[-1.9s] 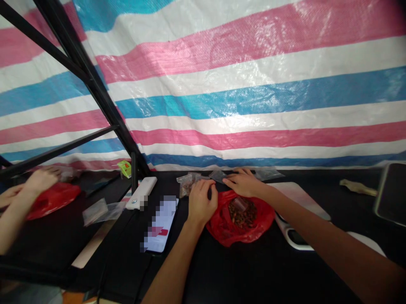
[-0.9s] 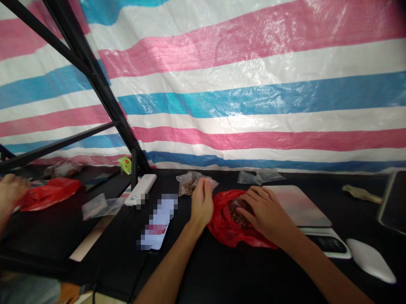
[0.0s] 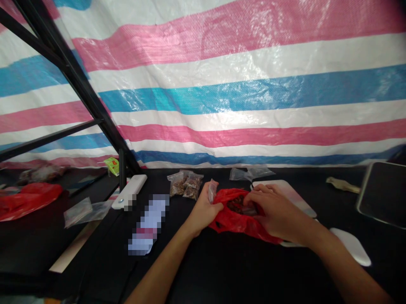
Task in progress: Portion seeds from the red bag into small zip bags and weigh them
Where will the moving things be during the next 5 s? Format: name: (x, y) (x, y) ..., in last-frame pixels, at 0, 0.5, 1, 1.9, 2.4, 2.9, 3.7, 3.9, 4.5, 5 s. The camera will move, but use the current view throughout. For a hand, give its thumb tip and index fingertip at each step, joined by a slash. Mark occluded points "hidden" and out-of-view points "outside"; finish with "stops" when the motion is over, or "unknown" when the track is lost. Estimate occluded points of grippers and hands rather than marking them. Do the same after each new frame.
red plastic bag of seeds: (238, 215) (233, 216) (231, 211) (239, 220) (239, 220) (239, 220) (238, 218) (238, 219) (241, 220) (230, 215)
small clear zip bag: (213, 190) (210, 188) (203, 184) (222, 200) (222, 201) (212, 189) (210, 192) (211, 193) (209, 196) (209, 191)
small clear plastic scoop cup: (249, 208) (239, 204) (238, 200) (232, 198) (233, 197) (238, 200) (245, 192) (246, 190) (248, 181) (237, 214)
left hand: (223, 208)/(220, 185) (223, 204)/(219, 185) (214, 182)/(209, 176) (231, 206)/(226, 188) (237, 209)/(232, 196) (220, 191)/(215, 190) (222, 196)/(220, 194) (224, 195)/(221, 194) (223, 191)/(222, 195) (224, 197)/(217, 191)
right hand: (257, 213)/(249, 212) (243, 210)/(237, 205) (241, 204)/(235, 196) (236, 202)/(227, 191) (237, 203)/(231, 193) (242, 203)/(237, 198) (256, 203)/(242, 193) (253, 197)/(243, 188) (253, 188)/(245, 173) (243, 216)/(233, 212)

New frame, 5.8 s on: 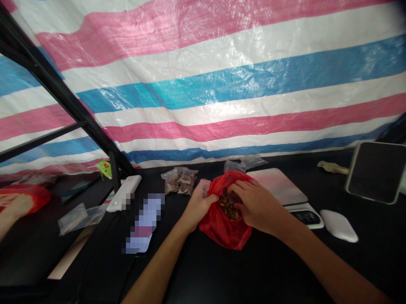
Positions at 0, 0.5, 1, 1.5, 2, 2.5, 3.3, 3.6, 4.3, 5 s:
small clear zip bag: (205, 189) (202, 186) (213, 193) (213, 194) (213, 194) (210, 191) (202, 187) stops
small clear plastic scoop cup: (233, 198) (225, 197) (223, 189) (221, 193) (222, 191) (239, 192) (230, 192) (233, 186) (234, 184) (232, 181)
left hand: (220, 197)/(215, 188) (214, 185)/(210, 183) (219, 195)/(218, 189) (223, 196)/(222, 191) (226, 197)/(223, 190) (216, 197)/(212, 195) (216, 190)/(210, 191) (214, 187)/(207, 189) (212, 185)/(205, 186) (216, 186)/(212, 181)
right hand: (239, 205)/(231, 199) (232, 202)/(223, 196) (228, 193)/(218, 183) (222, 200)/(213, 186) (228, 193)/(220, 185) (247, 196)/(235, 189) (234, 196)/(230, 188) (244, 197)/(233, 187) (245, 191)/(231, 178) (246, 187)/(231, 174)

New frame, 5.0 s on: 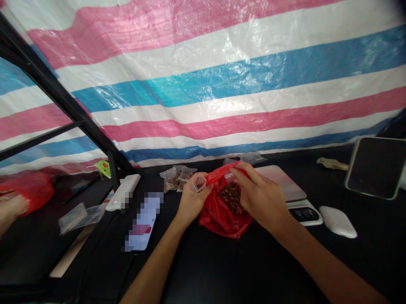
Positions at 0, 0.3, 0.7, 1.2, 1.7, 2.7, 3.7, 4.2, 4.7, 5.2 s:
red plastic bag of seeds: (225, 203) (226, 206) (224, 207) (223, 207) (222, 208) (223, 207) (224, 206) (227, 211) (227, 211) (227, 205)
small clear zip bag: (199, 182) (200, 183) (201, 183) (201, 183) (205, 185) (201, 184) (202, 183) (212, 192) (212, 191) (205, 187)
small clear plastic scoop cup: (230, 177) (228, 185) (227, 189) (224, 193) (225, 197) (228, 193) (225, 194) (218, 188) (219, 186) (237, 194)
left hand: (215, 183)/(210, 178) (214, 186)/(211, 178) (219, 186)/(217, 183) (219, 185)/(216, 184) (219, 187)/(214, 189) (218, 184)/(215, 181) (217, 185)/(214, 182) (223, 194)/(221, 187) (224, 191)/(221, 189) (213, 189)/(207, 188)
right hand: (245, 183)/(230, 171) (232, 189)/(225, 181) (230, 194)/(226, 189) (226, 198)/(226, 194) (226, 201)/(226, 197) (227, 196)/(230, 194) (227, 200)/(227, 196) (229, 192)/(212, 182) (229, 188)/(216, 178) (244, 195)/(237, 194)

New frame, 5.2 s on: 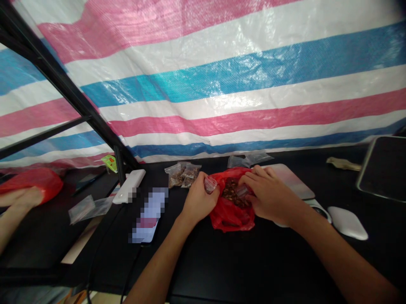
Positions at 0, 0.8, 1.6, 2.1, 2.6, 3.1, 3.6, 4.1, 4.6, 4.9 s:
red plastic bag of seeds: (232, 203) (232, 202) (231, 202) (231, 202) (231, 202) (231, 202) (229, 195) (238, 191) (230, 182) (228, 182)
small clear zip bag: (210, 184) (209, 185) (210, 182) (217, 189) (218, 189) (197, 179) (205, 182) (218, 197) (225, 200) (209, 186)
small clear plastic scoop cup: (242, 192) (235, 192) (234, 177) (224, 185) (224, 185) (240, 175) (244, 175) (252, 160) (242, 176) (241, 175)
left hand: (217, 186)/(211, 185) (224, 193)/(217, 185) (216, 186)/(214, 180) (226, 191)/(224, 183) (230, 191)/(227, 184) (207, 175)/(201, 177) (216, 191)/(210, 183) (227, 194)/(220, 192) (219, 201)/(225, 196) (205, 180)/(208, 180)
right hand: (250, 194)/(242, 192) (235, 196)/(233, 190) (236, 181)/(231, 175) (231, 189)/(221, 180) (233, 189)/(218, 181) (244, 176)/(239, 170) (250, 175)/(243, 170) (255, 167)/(250, 156) (250, 177)/(239, 171) (246, 175)/(241, 168)

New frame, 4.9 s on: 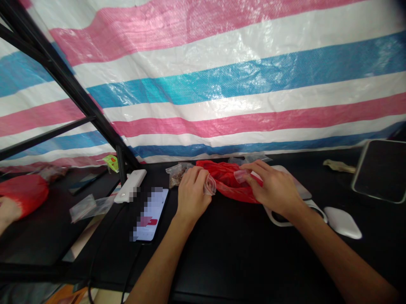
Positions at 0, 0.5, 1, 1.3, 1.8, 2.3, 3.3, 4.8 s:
small clear zip bag: (209, 186) (208, 184) (203, 182) (204, 182) (208, 182) (218, 188) (215, 187) (275, 182)
small clear plastic scoop cup: (241, 176) (236, 191) (232, 193) (230, 191) (230, 176) (225, 182) (228, 177) (244, 189)
left hand: (206, 180)/(209, 179) (217, 191)/(210, 183) (214, 189)/(209, 179) (218, 188)/(211, 178) (217, 182)/(211, 182) (229, 187)/(223, 187) (224, 187)/(218, 184) (228, 199)/(235, 202)
right hand: (246, 175)/(241, 169) (245, 190)/(241, 188) (237, 197)/(232, 187) (236, 197)/(229, 189) (237, 182)/(232, 172) (233, 185)/(222, 176) (234, 181)/(226, 173) (275, 167)/(265, 160)

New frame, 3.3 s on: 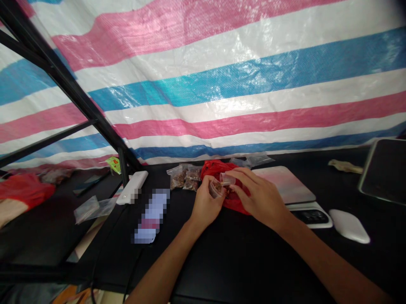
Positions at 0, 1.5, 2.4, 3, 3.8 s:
red plastic bag of seeds: (228, 186) (234, 187) (231, 189) (233, 192) (225, 194)
small clear zip bag: (215, 188) (277, 183) (279, 181) (280, 179) (244, 182)
small clear plastic scoop cup: (227, 179) (243, 192) stops
left hand: (224, 189)/(218, 185) (228, 201)/(236, 205) (232, 203)/(240, 202) (215, 190)/(223, 194) (213, 190)/(220, 194)
right hand: (234, 183)/(226, 174) (276, 168)/(267, 161) (272, 188)/(277, 162) (274, 184)/(274, 170) (242, 187)/(232, 176)

